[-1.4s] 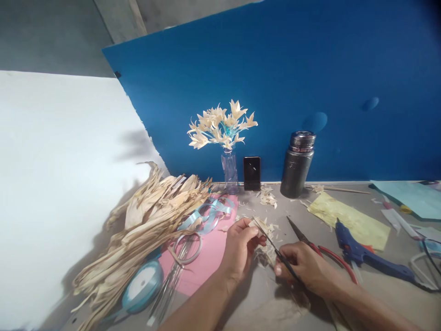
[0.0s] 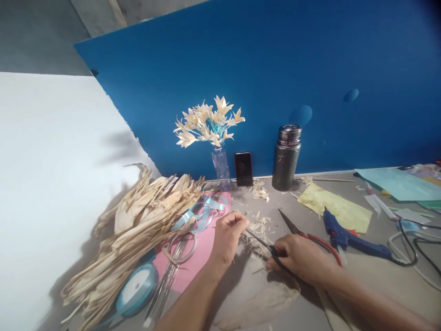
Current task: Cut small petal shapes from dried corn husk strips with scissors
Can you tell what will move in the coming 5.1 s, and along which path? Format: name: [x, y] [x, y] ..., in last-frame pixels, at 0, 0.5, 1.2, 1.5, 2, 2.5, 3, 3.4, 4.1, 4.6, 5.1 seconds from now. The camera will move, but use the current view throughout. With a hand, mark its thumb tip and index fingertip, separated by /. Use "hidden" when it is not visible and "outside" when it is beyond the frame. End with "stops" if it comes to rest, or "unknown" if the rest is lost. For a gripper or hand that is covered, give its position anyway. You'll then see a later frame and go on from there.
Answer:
black-handled scissors: [271, 248] [284, 224] [270, 237] [266, 244] [265, 244] [266, 245] [269, 240] [281, 228] [271, 245] [269, 249] [268, 249]
small corn husk piece: [243, 223] [257, 233] [256, 228] [252, 228] [251, 227] [252, 228] [255, 228] [255, 230] [253, 230] [249, 229] [249, 229]
left hand: [248, 220]/[247, 228] [260, 226]/[256, 233] [260, 227]/[254, 235] [257, 229]/[251, 233] [256, 228]/[250, 234] [255, 228]/[250, 234] [257, 227]/[251, 233] [256, 233]/[252, 235] [250, 227]/[248, 231] [247, 227]/[244, 230] [247, 227]/[244, 229]
right hand: [270, 263]/[292, 268] [270, 239]/[270, 235] [263, 246]/[274, 263] [259, 258]/[279, 276] [260, 259]/[281, 276] [260, 261]/[283, 276] [265, 251]/[278, 273] [271, 240]/[277, 254] [271, 260]/[278, 274] [270, 267]/[286, 281] [270, 269]/[289, 281]

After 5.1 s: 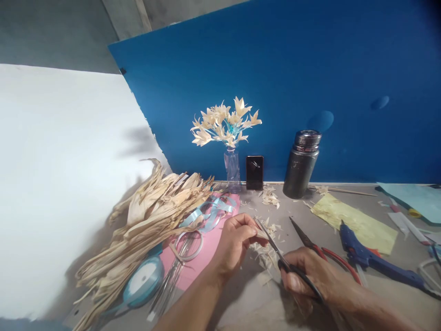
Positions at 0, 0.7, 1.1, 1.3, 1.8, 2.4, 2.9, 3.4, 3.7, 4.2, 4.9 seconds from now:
black-handled scissors: [281, 257] [282, 258] [290, 243] [293, 237] [306, 235] [278, 251] [278, 253] [291, 239] [303, 237] [307, 238] [306, 241]
small corn husk piece: [261, 234] [260, 230] [265, 230] [268, 232] [281, 240] [266, 235] [264, 233] [268, 237] [280, 259] [283, 252] [289, 262]
left hand: [259, 231]/[256, 233] [259, 227]/[256, 232] [263, 226]/[259, 231] [267, 227]/[263, 234] [282, 240]/[277, 244] [267, 237]/[265, 242] [266, 237]/[265, 242] [271, 238]/[265, 240] [283, 262]/[278, 260] [290, 252]/[282, 256] [297, 265]/[287, 267]

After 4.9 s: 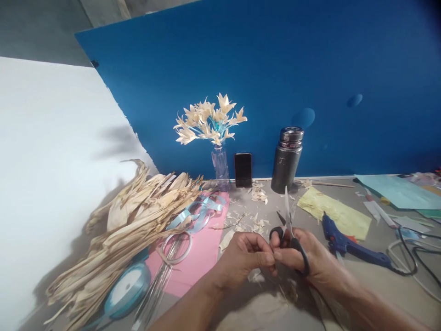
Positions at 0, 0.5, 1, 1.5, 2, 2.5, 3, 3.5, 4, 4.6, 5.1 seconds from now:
black-handled scissors: [289, 234] [294, 230] [274, 234] [264, 249] [264, 250] [265, 253] [279, 233] [287, 232] [296, 230] stops
small corn husk piece: [273, 257] [272, 246] [258, 231] [247, 227] [247, 227] [246, 228] [251, 230] [266, 243] [266, 239] [271, 249] [274, 246]
left hand: [280, 259]/[272, 262] [272, 247]/[268, 248] [258, 232]/[255, 237] [247, 229]/[245, 232] [248, 228]/[244, 231] [247, 228]/[242, 232] [251, 230]/[251, 236] [266, 236]/[261, 244] [264, 234]/[260, 243] [270, 249]/[263, 256] [270, 242]/[264, 249]
right hand: [270, 254]/[274, 251] [273, 243]/[274, 240] [269, 247]/[270, 260] [258, 271]/[276, 283] [259, 269]/[278, 282] [256, 273]/[282, 286] [261, 252]/[269, 253] [268, 245]/[273, 240] [277, 242]/[277, 241] [273, 250]/[277, 243] [274, 244]/[277, 239]

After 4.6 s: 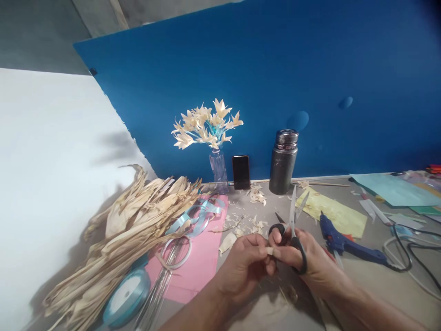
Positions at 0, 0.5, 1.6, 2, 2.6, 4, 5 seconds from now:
black-handled scissors: [290, 234] [291, 231] [282, 225] [273, 231] [282, 228] [283, 234] [270, 238]
small rectangular corn husk piece: [253, 276] [253, 276] [256, 263] [257, 258] [266, 245] [264, 248] [253, 242]
left hand: [268, 250]/[262, 257] [268, 243]/[263, 250] [252, 279]/[249, 275] [258, 258]/[251, 260] [268, 244]/[260, 250] [257, 243]/[263, 255] [254, 245]/[248, 246]
right hand: [271, 251]/[275, 244] [272, 245]/[275, 240] [272, 232]/[277, 233] [265, 249]/[265, 243] [269, 245]/[270, 239] [263, 251]/[267, 247] [266, 250]/[265, 262]

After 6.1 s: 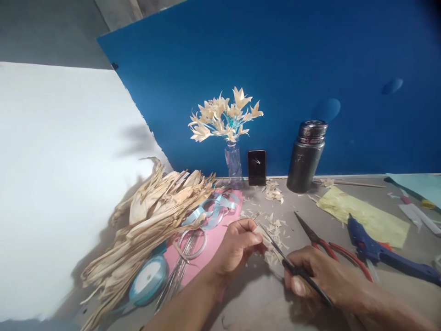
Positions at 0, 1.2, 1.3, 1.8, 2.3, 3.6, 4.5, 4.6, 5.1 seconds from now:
black-handled scissors: [285, 260] [286, 252] [294, 238] [303, 238] [316, 233] [286, 262] [290, 264] [289, 263] [288, 245]
small rectangular corn husk piece: [260, 234] [261, 231] [264, 234] [284, 253] [292, 253] [261, 234] [257, 229] [258, 230] [270, 233]
left hand: [265, 238]/[258, 238] [264, 233]/[258, 235] [269, 236]/[262, 238] [286, 253]/[277, 255] [286, 254]/[278, 255] [262, 237]/[255, 238] [264, 234]/[253, 229] [264, 233]/[254, 228] [270, 231]/[261, 235]
right hand: [285, 289]/[300, 296] [280, 276]/[295, 281] [281, 264]/[286, 259] [286, 257]/[290, 253] [298, 248]/[298, 246] [286, 291]/[306, 301] [286, 292]/[316, 301] [285, 289]/[314, 298] [288, 259]/[288, 278]

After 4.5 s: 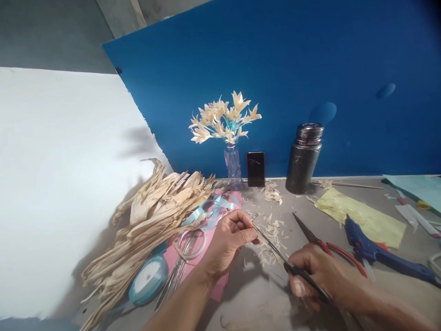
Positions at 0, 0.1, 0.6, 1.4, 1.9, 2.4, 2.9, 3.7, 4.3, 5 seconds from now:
black-handled scissors: [287, 263] [286, 262] [285, 244] [275, 250] [275, 252] [276, 253] [281, 246] [304, 233] [304, 235] [279, 250]
small rectangular corn husk piece: [255, 229] [255, 229] [267, 233] [266, 236] [266, 236] [266, 236] [264, 233] [277, 248] [281, 244] [265, 229]
left hand: [261, 233]/[251, 229] [261, 232]/[252, 227] [267, 231]/[259, 234] [270, 237]/[260, 240] [271, 238]/[260, 241] [269, 238]/[259, 241] [267, 237]/[259, 240] [277, 248]/[272, 244] [284, 244]/[275, 246] [268, 231]/[261, 233]
right hand: [283, 290]/[312, 299] [281, 287]/[311, 297] [284, 257]/[285, 277] [267, 267]/[279, 286] [269, 269]/[283, 290] [268, 273]/[287, 289] [268, 260]/[287, 284] [287, 249]/[289, 246] [277, 245]/[287, 245] [273, 268]/[286, 290]

